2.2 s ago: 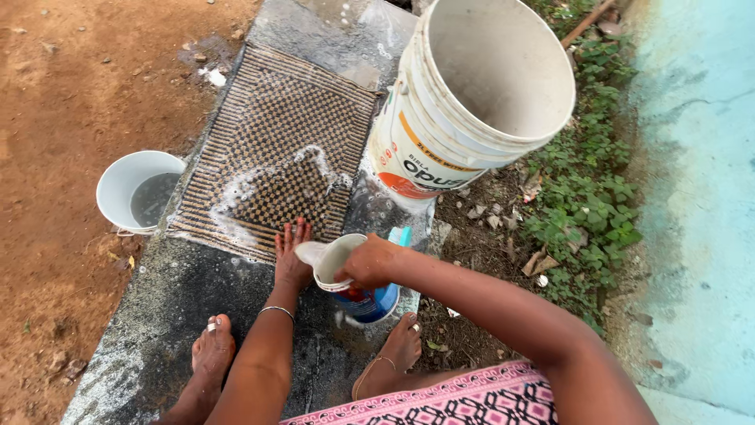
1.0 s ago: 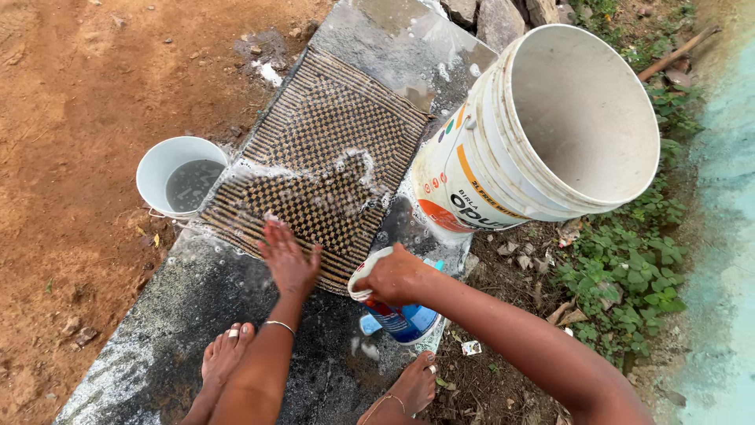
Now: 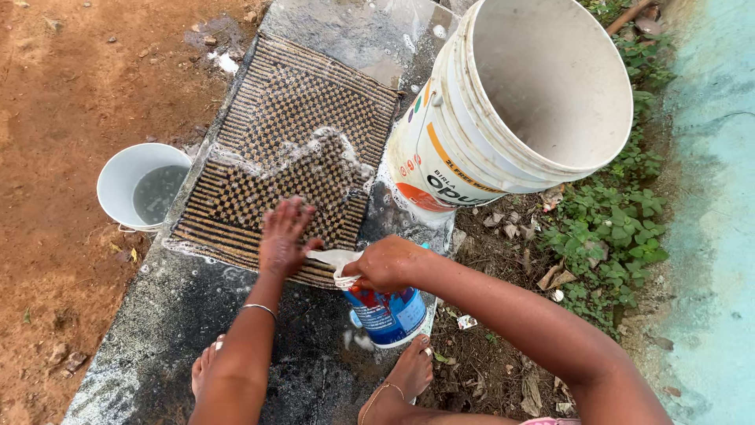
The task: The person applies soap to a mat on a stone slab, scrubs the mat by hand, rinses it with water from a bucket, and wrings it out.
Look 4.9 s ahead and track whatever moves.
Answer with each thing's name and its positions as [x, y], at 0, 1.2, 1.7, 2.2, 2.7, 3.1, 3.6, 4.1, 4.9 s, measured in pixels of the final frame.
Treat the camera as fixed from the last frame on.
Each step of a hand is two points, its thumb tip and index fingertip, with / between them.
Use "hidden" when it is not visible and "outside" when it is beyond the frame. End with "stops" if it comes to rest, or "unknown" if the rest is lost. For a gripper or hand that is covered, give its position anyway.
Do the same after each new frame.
black and tan checkered woven mat: [289, 159] [289, 159] [289, 159] [289, 159] [289, 159] [289, 159] [289, 159] [301, 161] [308, 175]
small blue and white paint tub: [385, 305] [391, 276] [404, 237] [390, 226] [412, 248] [402, 225] [403, 252] [420, 225] [405, 208]
left hand: [319, 241]/[309, 206] [344, 223]/[314, 187] [261, 182]/[232, 155] [337, 208]/[336, 176] [347, 202]/[319, 169] [316, 197]/[305, 165] [354, 227]/[338, 189] [295, 191]/[256, 166] [310, 176]/[296, 141]
right hand: [358, 289]/[346, 280] [351, 257]/[346, 246] [389, 247]/[380, 237] [377, 231]/[368, 223] [384, 242]/[370, 235] [400, 245]/[390, 235] [370, 242]/[360, 235] [397, 228]/[385, 218] [398, 225]/[397, 214]

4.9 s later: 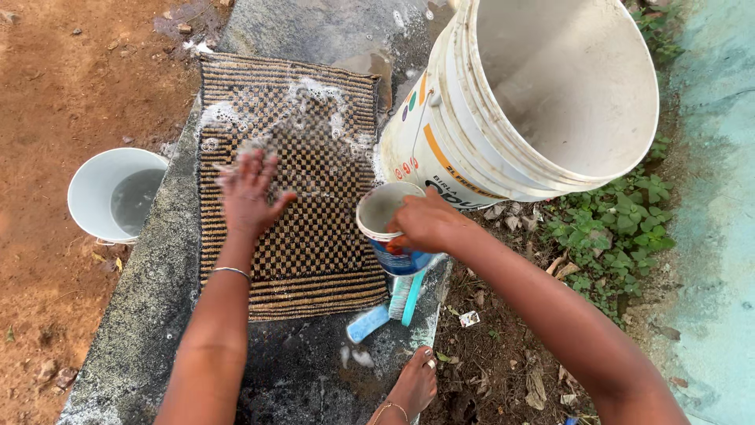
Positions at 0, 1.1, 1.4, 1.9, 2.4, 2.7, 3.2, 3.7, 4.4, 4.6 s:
black and tan checkered woven mat: [291, 187] [273, 210] stops
small blue and white paint tub: [398, 230] [348, 222] [248, 135] [223, 220] [223, 222] [221, 222] [215, 223] [206, 224] [150, 234] [149, 235]
left hand: [291, 192]/[273, 153] [323, 214]/[325, 156] [246, 184]/[232, 168] [237, 262]/[216, 257] [241, 264]/[217, 253] [242, 264]/[221, 249] [241, 263]/[217, 249] [236, 263]/[211, 251] [193, 267]/[156, 262] [192, 264]/[158, 263]
right hand: [391, 252]/[389, 236] [361, 225]/[361, 211] [315, 170]/[321, 133] [297, 275]/[278, 251] [281, 271]/[266, 239] [278, 244]/[268, 211] [301, 198]/[303, 167] [300, 191]/[302, 160] [221, 265]/[215, 230] [267, 222]/[260, 191]

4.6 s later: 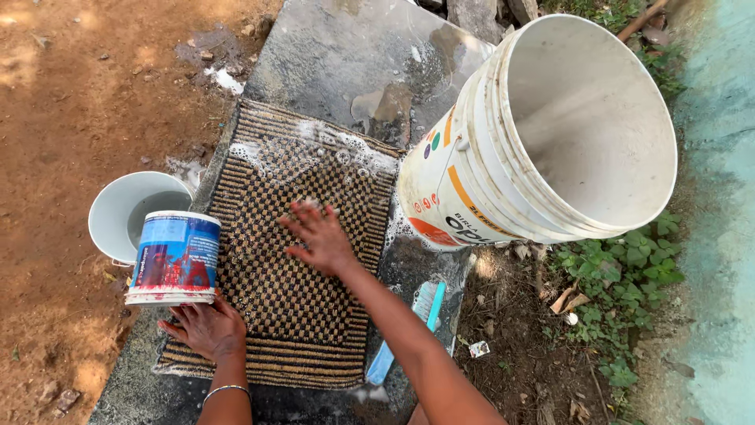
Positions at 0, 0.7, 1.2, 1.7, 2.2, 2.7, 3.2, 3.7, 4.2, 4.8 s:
black and tan checkered woven mat: [293, 242] [293, 242] [293, 242] [293, 242] [293, 242] [293, 242] [293, 242] [293, 242] [293, 242] [283, 254]
small blue and white paint tub: [175, 259] [183, 249] [185, 245] [188, 247] [193, 249] [193, 262] [280, 234] [412, 280] [430, 295] [439, 325]
left hand: [214, 289]/[181, 286] [222, 287]/[184, 284] [225, 283]/[186, 282] [225, 285]/[184, 282] [226, 284]/[185, 282] [225, 287]/[191, 283] [293, 233]/[282, 239] [257, 284]/[217, 258] [223, 318]/[134, 335] [193, 310]/[172, 322]
right hand: [288, 249]/[283, 218] [290, 180]/[289, 154] [219, 220]/[204, 193] [321, 162]/[343, 137] [351, 161]/[368, 138] [311, 232]/[338, 195] [343, 256]/[346, 190] [383, 263]/[392, 253] [401, 293]/[414, 259] [317, 354]/[359, 312]

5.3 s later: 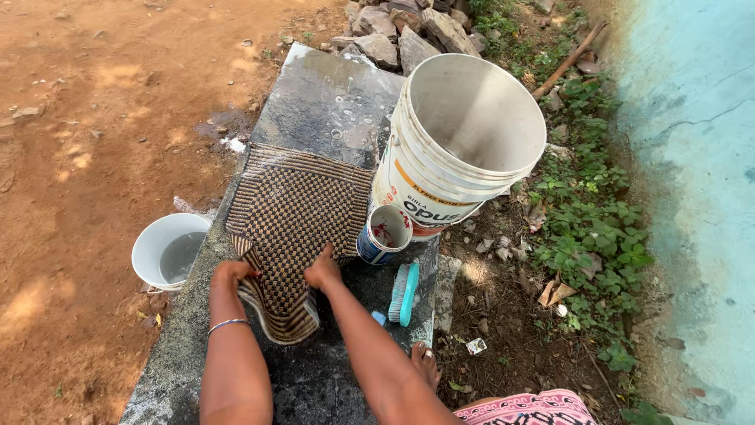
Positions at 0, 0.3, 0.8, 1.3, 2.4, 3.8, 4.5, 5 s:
black and tan checkered woven mat: [295, 230] [292, 222] [284, 217] [266, 208] [283, 211] [288, 216] [274, 214] [271, 222]
left hand: [262, 254]/[255, 268] [233, 244]/[238, 255] [228, 236]/[244, 236] [220, 205]/[229, 204] [238, 182]/[230, 198] [295, 189]/[257, 180] [236, 157]/[201, 155] [245, 169]/[222, 166]
right hand: [308, 270]/[322, 258] [335, 219]/[331, 225] [317, 211]/[313, 214] [280, 196]/[271, 192] [304, 218]/[280, 178] [283, 211]/[273, 181] [309, 208]/[307, 187] [298, 212]/[293, 204]

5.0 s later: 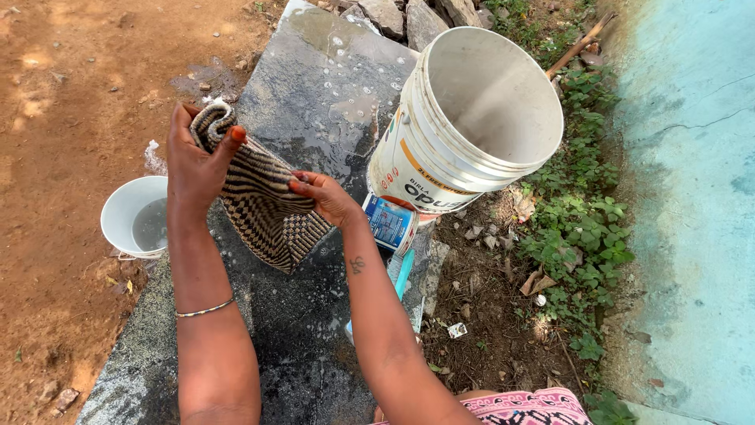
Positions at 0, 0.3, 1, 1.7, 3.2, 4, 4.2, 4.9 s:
black and tan checkered woven mat: [262, 191] [280, 190] [281, 171] [300, 151] [276, 164] [315, 160] [315, 159] [301, 157]
left hand: [247, 132]/[218, 126] [275, 170]/[222, 126] [315, 137]/[299, 106] [326, 160]/[243, 136] [303, 166]/[284, 155] [318, 185]/[287, 143] [332, 207]/[288, 155] [292, 180]/[283, 157]
right hand: [295, 183]/[288, 174] [321, 153]/[313, 144] [282, 180]/[301, 127] [311, 115]/[302, 107] [252, 203]/[255, 169] [289, 163]/[296, 155] [317, 134]/[313, 126] [263, 193]/[264, 166]

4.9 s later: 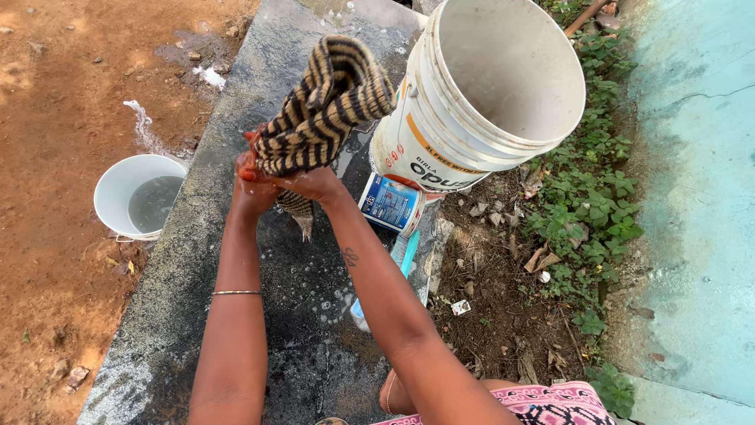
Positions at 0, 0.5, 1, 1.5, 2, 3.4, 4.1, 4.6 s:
black and tan checkered woven mat: [301, 136] [280, 138] [301, 127] [270, 103] [276, 89] [344, 112] [344, 121] [380, 137]
left hand: [292, 161]/[281, 136] [299, 205]/[312, 182] [314, 191]/[333, 155] [322, 122]/[305, 108] [303, 139]/[274, 117] [310, 145]/[307, 114] [312, 171]/[315, 137] [268, 171]/[264, 138]
right hand: [261, 176]/[261, 146] [273, 179]/[271, 121] [334, 134]/[311, 122] [283, 171]/[275, 152] [273, 162]/[281, 159] [290, 157]/[287, 144] [295, 163]/[290, 143] [338, 96]/[352, 92]

